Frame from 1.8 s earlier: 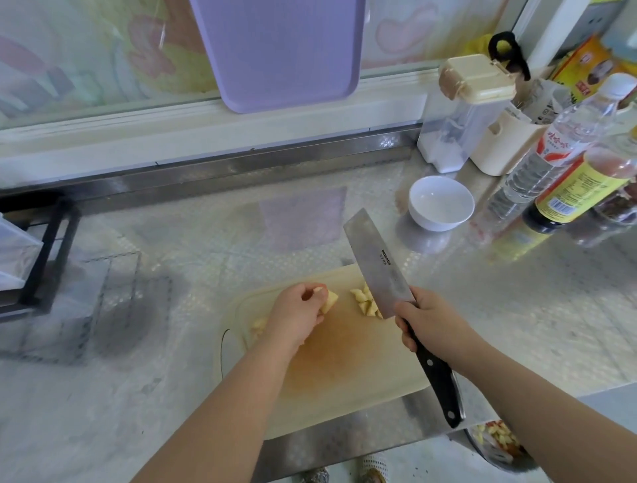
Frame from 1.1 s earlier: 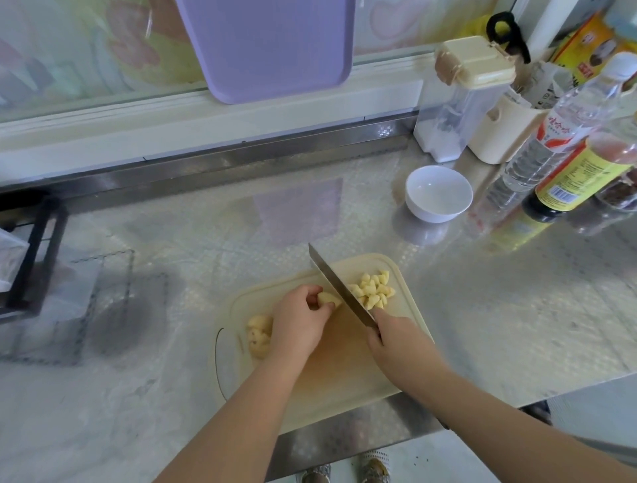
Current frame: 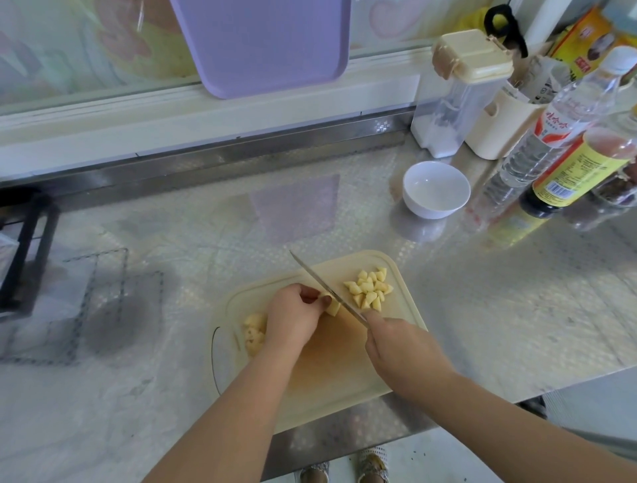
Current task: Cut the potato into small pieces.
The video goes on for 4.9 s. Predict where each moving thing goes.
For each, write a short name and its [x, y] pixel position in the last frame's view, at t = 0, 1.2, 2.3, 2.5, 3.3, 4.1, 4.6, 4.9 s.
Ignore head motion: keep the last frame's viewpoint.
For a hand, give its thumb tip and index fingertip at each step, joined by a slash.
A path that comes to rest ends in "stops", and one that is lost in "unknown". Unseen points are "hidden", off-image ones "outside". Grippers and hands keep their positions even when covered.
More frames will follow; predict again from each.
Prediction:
cleaver with black handle: [341, 301] [357, 299] [345, 310] [353, 311] [350, 306] [336, 306] [353, 296] [355, 296]
left hand: [331, 298]/[322, 297] [325, 315]/[317, 298] [338, 313]/[323, 319] [336, 312]/[324, 314] [326, 309]/[320, 306] [325, 312]/[317, 310] [322, 315]/[320, 300] [322, 314]/[319, 299]
right hand: [369, 332]/[361, 324] [375, 323]/[380, 339] [365, 339]/[363, 347] [370, 334]/[371, 348] [369, 329]/[370, 339] [357, 335]/[355, 336] [373, 322]/[374, 335] [375, 320]/[382, 335]

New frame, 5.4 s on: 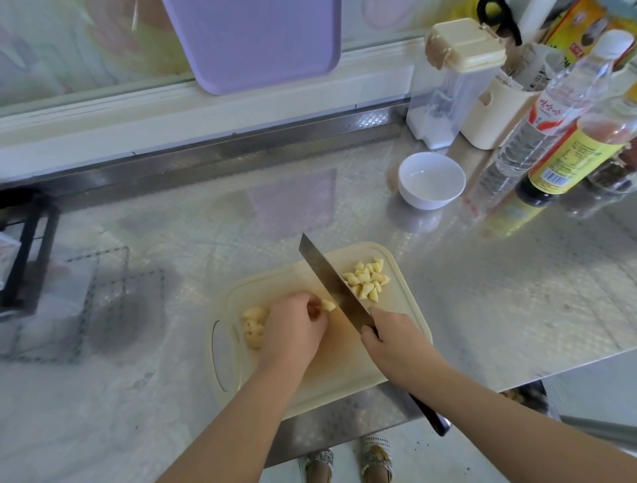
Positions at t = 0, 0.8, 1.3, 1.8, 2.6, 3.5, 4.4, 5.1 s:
right hand: [367, 326]/[370, 343] [355, 328]/[355, 340] [371, 315]/[372, 332] [368, 320]/[373, 337] [370, 329]/[365, 330] [371, 317]/[374, 333] [368, 330]/[367, 338] [364, 330]/[362, 333]

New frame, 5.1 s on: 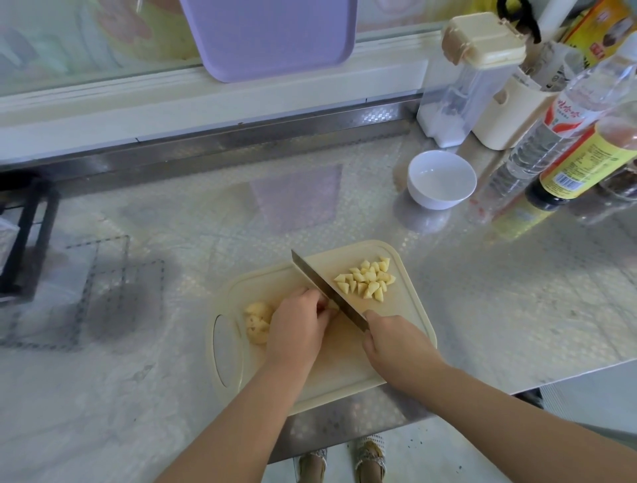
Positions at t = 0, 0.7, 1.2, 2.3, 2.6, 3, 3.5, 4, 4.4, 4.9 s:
cleaver with black handle: [342, 303] [373, 295] [388, 298] [358, 292] [349, 297] [341, 302] [342, 304] [338, 303] [352, 295] [350, 300]
left hand: [334, 308]/[326, 309] [362, 286]/[361, 287] [342, 229]/[350, 218] [325, 309]/[320, 299] [326, 307]/[317, 305] [326, 308]/[323, 305] [325, 308]/[325, 302] [327, 305]/[323, 303] [329, 307]/[323, 298] [326, 321]/[325, 318]
right hand: [367, 328]/[364, 331] [404, 300]/[394, 300] [394, 303]/[382, 296] [375, 315]/[380, 327] [366, 322]/[366, 332] [358, 325]/[359, 336] [359, 325]/[359, 337] [359, 326]/[356, 336] [370, 316]/[368, 327] [372, 322]/[372, 337]

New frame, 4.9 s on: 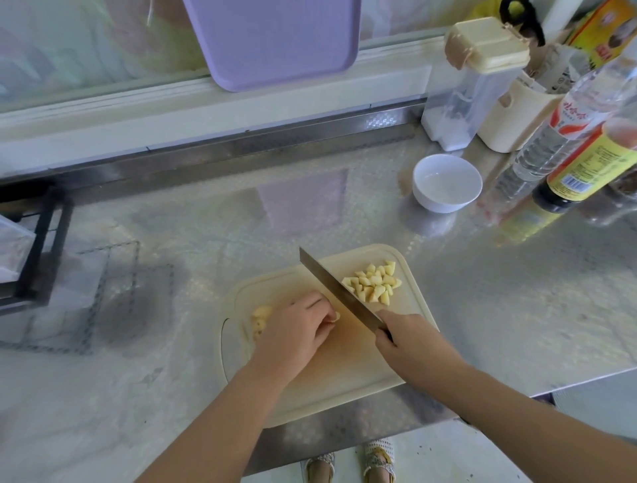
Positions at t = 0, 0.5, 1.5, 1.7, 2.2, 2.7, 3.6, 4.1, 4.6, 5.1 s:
cleaver with black handle: [356, 305] [357, 310] [344, 316] [345, 317] [380, 282] [385, 307] [349, 295] [356, 299] [359, 303] [355, 294]
peeled potato chunk: [335, 316] [334, 316] [335, 320] [336, 320] [350, 300] hidden hidden hidden hidden hidden
peeled potato chunk: hidden hidden hidden hidden hidden hidden [292, 333] [312, 319] [327, 310] [330, 307]
left hand: [332, 326]/[331, 323] [335, 319]/[327, 315] [335, 318]/[328, 316] [335, 319]/[328, 317] [352, 304]/[348, 299] [372, 295]/[375, 292] [295, 305]/[293, 289] [319, 320]/[317, 307] [336, 322]/[326, 295] [336, 312]/[324, 301]
right hand: [378, 327]/[378, 342] [379, 335]/[380, 351] [369, 346]/[364, 339] [369, 344]/[365, 340] [401, 301]/[391, 292] [413, 312]/[403, 309] [365, 320]/[369, 329] [374, 325]/[376, 337] [373, 329]/[377, 339] [372, 321]/[376, 332]

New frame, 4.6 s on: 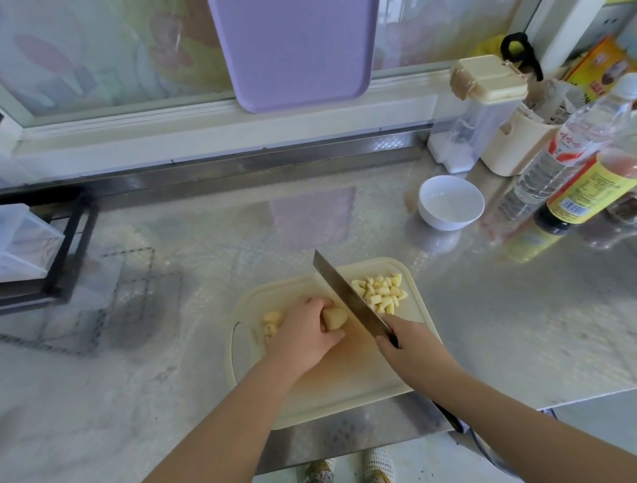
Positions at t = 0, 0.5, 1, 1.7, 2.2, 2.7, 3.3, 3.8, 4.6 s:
cleaver with black handle: [365, 312] [362, 304] [350, 311] [347, 311] [364, 311] [355, 317] [353, 315] [361, 308] [360, 318]
left hand: [343, 329]/[333, 304] [343, 320]/[331, 309] [345, 321]/[333, 314] [344, 319]/[332, 311] [346, 324]/[335, 311] [344, 325]/[335, 317] [344, 323]/[332, 315] [343, 326]/[339, 309] [343, 327]/[336, 319]
right hand: [378, 337]/[381, 348] [378, 329]/[381, 341] [375, 337]/[366, 332] [381, 338]/[375, 338] [387, 335]/[386, 345] [379, 340]/[377, 349] [375, 337]/[377, 349] [383, 328]/[379, 336] [377, 341]/[381, 357]

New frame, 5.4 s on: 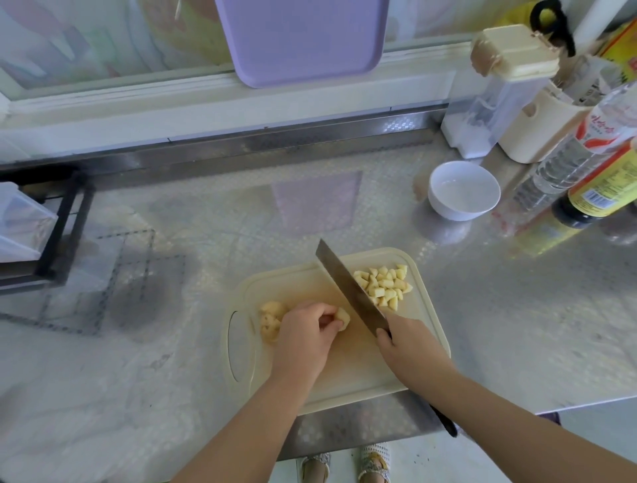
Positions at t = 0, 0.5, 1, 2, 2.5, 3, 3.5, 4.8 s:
cleaver with black handle: [362, 302] [362, 308] [355, 312] [351, 307] [380, 309] [383, 310] [394, 281] [349, 314]
left hand: [340, 322]/[339, 310] [347, 327]/[339, 313] [342, 326]/[339, 314] [341, 330]/[335, 322] [365, 292]/[366, 293] [369, 275]/[379, 281] [331, 318]/[349, 297] [343, 320]/[335, 319]
right hand: [380, 328]/[381, 342] [385, 333]/[387, 348] [378, 335]/[375, 342] [374, 328]/[375, 335] [407, 317]/[395, 310] [412, 319]/[401, 314] [407, 312]/[403, 315] [368, 337]/[367, 349]

